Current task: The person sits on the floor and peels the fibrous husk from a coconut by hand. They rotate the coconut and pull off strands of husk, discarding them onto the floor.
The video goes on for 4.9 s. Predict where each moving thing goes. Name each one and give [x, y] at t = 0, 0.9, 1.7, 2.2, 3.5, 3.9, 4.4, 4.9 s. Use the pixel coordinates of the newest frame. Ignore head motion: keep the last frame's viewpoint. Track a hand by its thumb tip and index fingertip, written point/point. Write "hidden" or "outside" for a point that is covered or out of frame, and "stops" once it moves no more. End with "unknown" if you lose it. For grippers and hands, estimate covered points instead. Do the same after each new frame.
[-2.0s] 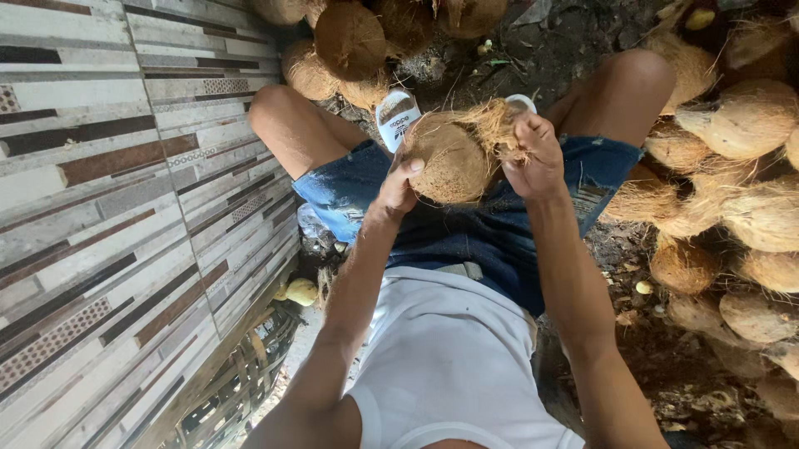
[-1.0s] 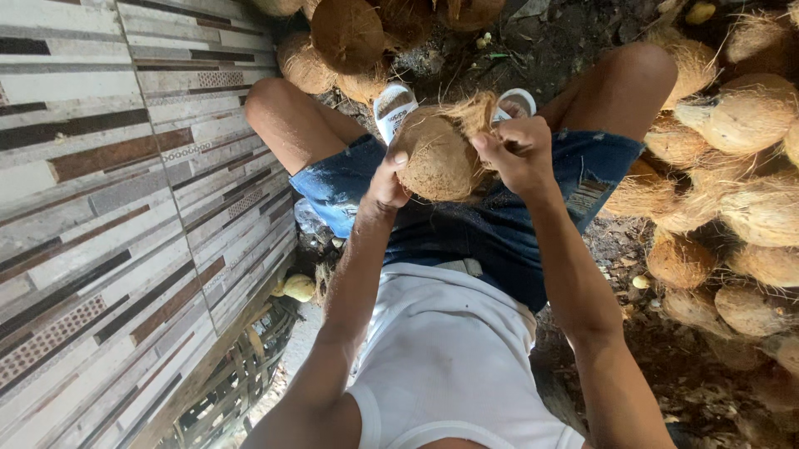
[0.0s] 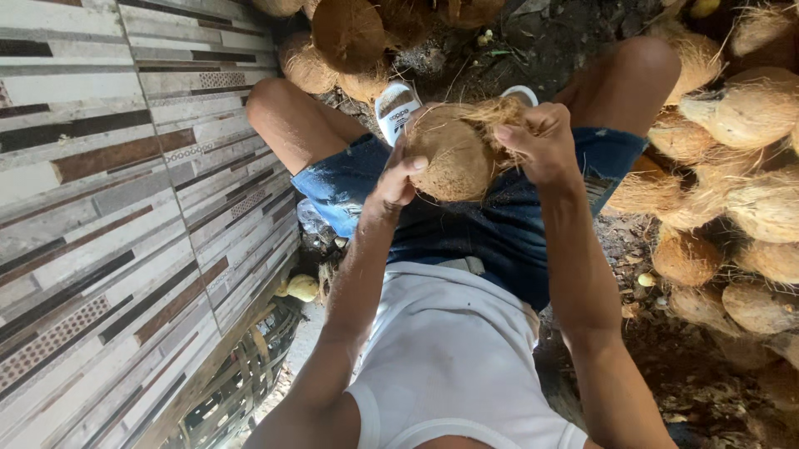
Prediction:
brown coconut with husk tuft: [449, 156] [449, 147] [441, 139] [443, 145] [435, 140] [437, 139] [441, 144] [443, 141]
clump of husk fibers: [514, 127] [548, 107] [528, 113] hidden [515, 117] [517, 115] hidden hidden
left hand: [425, 159]/[413, 112] [417, 153]/[419, 112] [410, 145]/[396, 110] [421, 152]/[393, 106] [403, 147]/[388, 109] [423, 155]/[397, 93] [424, 159]/[412, 103] [422, 154]/[399, 111]
right hand: [503, 130]/[507, 156] [536, 97]/[538, 91] [508, 112]/[512, 97] [476, 116]/[504, 135] [482, 116]/[488, 104] [485, 104]/[491, 96] [490, 97]/[504, 124] [518, 92]/[502, 111]

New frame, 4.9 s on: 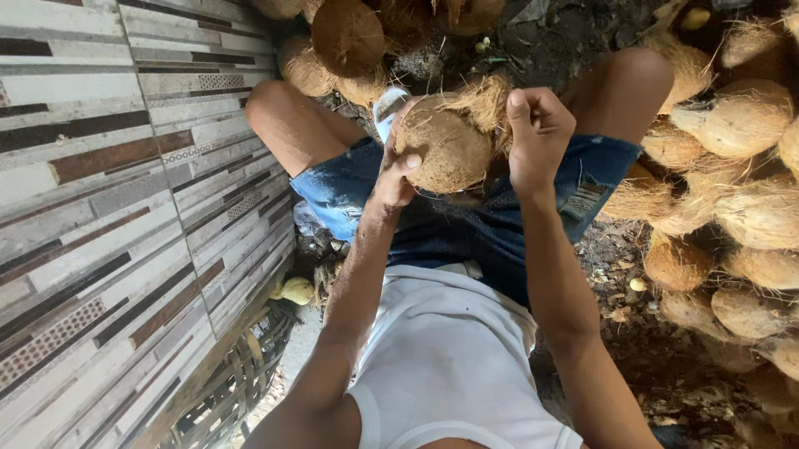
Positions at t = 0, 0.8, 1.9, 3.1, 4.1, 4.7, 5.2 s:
left hand: [422, 159]/[400, 116] [425, 166]/[410, 116] [426, 163]/[414, 116] [417, 159]/[402, 115] [411, 149]/[426, 119] [414, 157]/[407, 125] [419, 153]/[402, 124]
right hand: [520, 100]/[504, 119] [511, 109]/[501, 117] [488, 106]/[513, 129] [515, 102]/[519, 97] [500, 123]/[507, 140] [510, 105]/[512, 92] [486, 118]/[507, 130]

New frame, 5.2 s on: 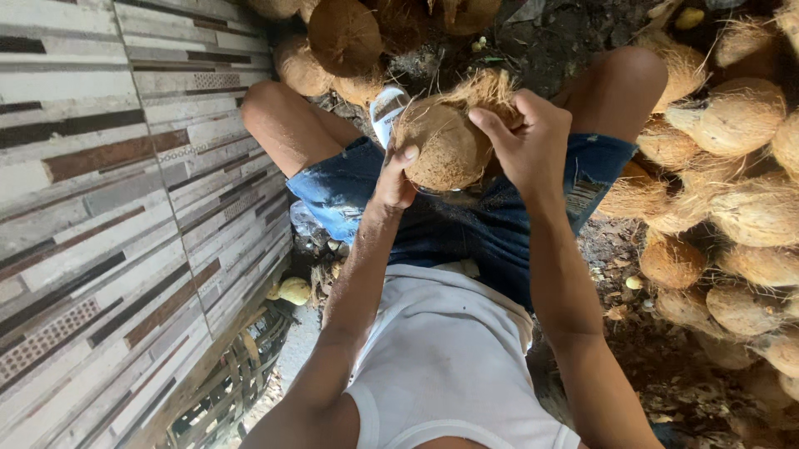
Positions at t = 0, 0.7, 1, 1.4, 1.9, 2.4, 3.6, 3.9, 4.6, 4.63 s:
clump of husk fibers: hidden hidden hidden [511, 116] [503, 134] [524, 106] [533, 116] [528, 122] hidden hidden
left hand: [414, 151]/[396, 123] [413, 156]/[387, 119] [420, 157]/[394, 113] [416, 152]/[385, 106] [393, 147]/[429, 127] [407, 163]/[400, 124] [429, 168]/[407, 111] [420, 159]/[403, 110] [431, 163]/[406, 100] [428, 159]/[401, 102]
right hand: [480, 115]/[501, 127] [507, 105]/[497, 112] [495, 101]/[489, 119] [480, 106]/[486, 121] [514, 116]/[505, 132] [518, 96]/[518, 89] [496, 100]/[497, 112] [500, 108]/[500, 107] [486, 114]/[492, 136] [486, 115]/[490, 135]

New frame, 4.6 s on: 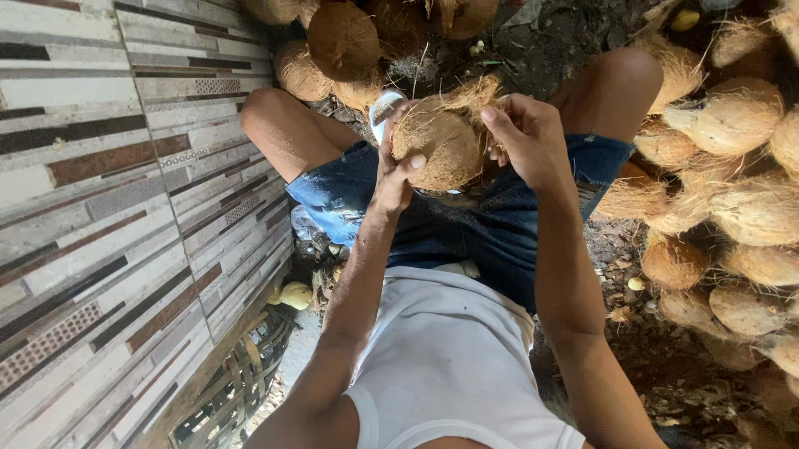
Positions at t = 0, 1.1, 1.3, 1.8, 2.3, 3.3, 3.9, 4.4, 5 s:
clump of husk fibers: hidden hidden hidden hidden hidden [517, 122] [549, 95] [521, 109] [525, 112]
left hand: [427, 160]/[400, 104] [427, 159]/[409, 106] [427, 156]/[395, 107] [412, 152]/[425, 127] [408, 157]/[421, 129] [421, 150]/[420, 116] [410, 163]/[419, 126] [424, 153]/[399, 111] [429, 150]/[399, 110]
right hand: [484, 116]/[489, 136] [490, 112]/[493, 118] [483, 115]/[495, 131] [490, 120]/[495, 130] [502, 113]/[506, 131] [484, 119]/[498, 121] [553, 89]/[557, 100] [513, 112]/[509, 108] [499, 108]/[501, 125]

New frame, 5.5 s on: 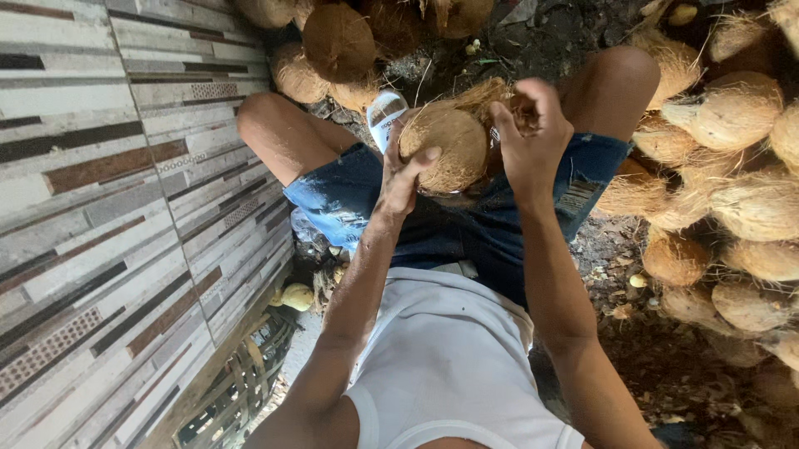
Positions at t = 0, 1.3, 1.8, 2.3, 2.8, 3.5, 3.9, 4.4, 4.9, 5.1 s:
clump of husk fibers: [523, 114] [525, 104] [518, 122] [529, 104] [526, 125] hidden hidden [515, 111] [511, 102] [507, 106]
left hand: [437, 160]/[420, 116] [411, 164]/[412, 124] [422, 150]/[386, 105] [403, 155]/[416, 123] [415, 162]/[401, 117] [425, 163]/[407, 109] [424, 165]/[406, 110] [412, 162]/[400, 123] [417, 166]/[410, 117] [414, 167]/[408, 118]
right hand: [497, 107]/[512, 98] [499, 101]/[524, 78] [483, 113]/[493, 101] [544, 92]/[537, 96] [503, 106]/[501, 107] [485, 110]/[488, 118] [500, 109]/[497, 123] [533, 99]/[526, 108] [494, 115]/[508, 86] [490, 115]/[501, 94]

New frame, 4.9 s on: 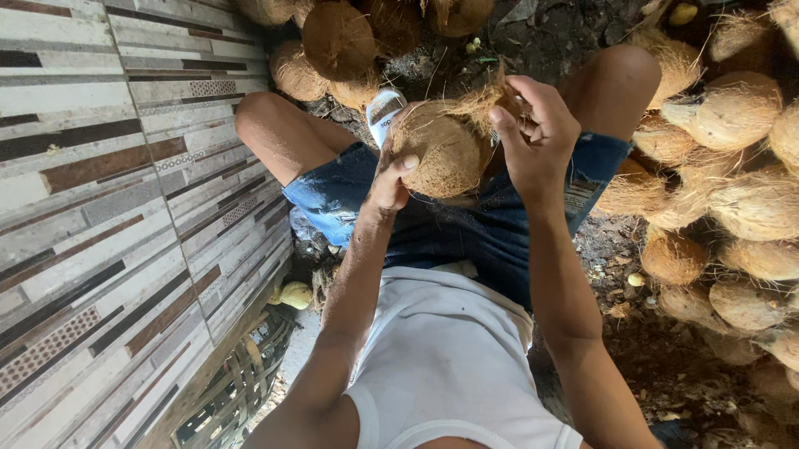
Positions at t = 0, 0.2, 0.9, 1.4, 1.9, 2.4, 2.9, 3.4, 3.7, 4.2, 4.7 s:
clump of husk fibers: [513, 101] [509, 106] [504, 94] [496, 92] [511, 102] [510, 108] [495, 116] [506, 109] [506, 119] [511, 116] [527, 105]
left hand: [417, 165]/[410, 115] [414, 166]/[409, 117] [408, 163]/[406, 120] [406, 162]/[411, 126] [401, 162]/[416, 128] [410, 167]/[402, 119] [398, 157]/[418, 130] [397, 155]/[420, 126] [397, 156]/[415, 127] [388, 151]/[419, 131] [410, 164]/[413, 118]
right hand: [496, 114]/[510, 85] [492, 114]/[503, 93] [507, 116]/[510, 117] [494, 106]/[490, 109] [493, 115]/[508, 89] [495, 111]/[497, 108] [495, 109]/[490, 112] [505, 120]/[498, 114] [481, 124]/[495, 152] [508, 124]/[509, 141] [516, 106]/[521, 87]

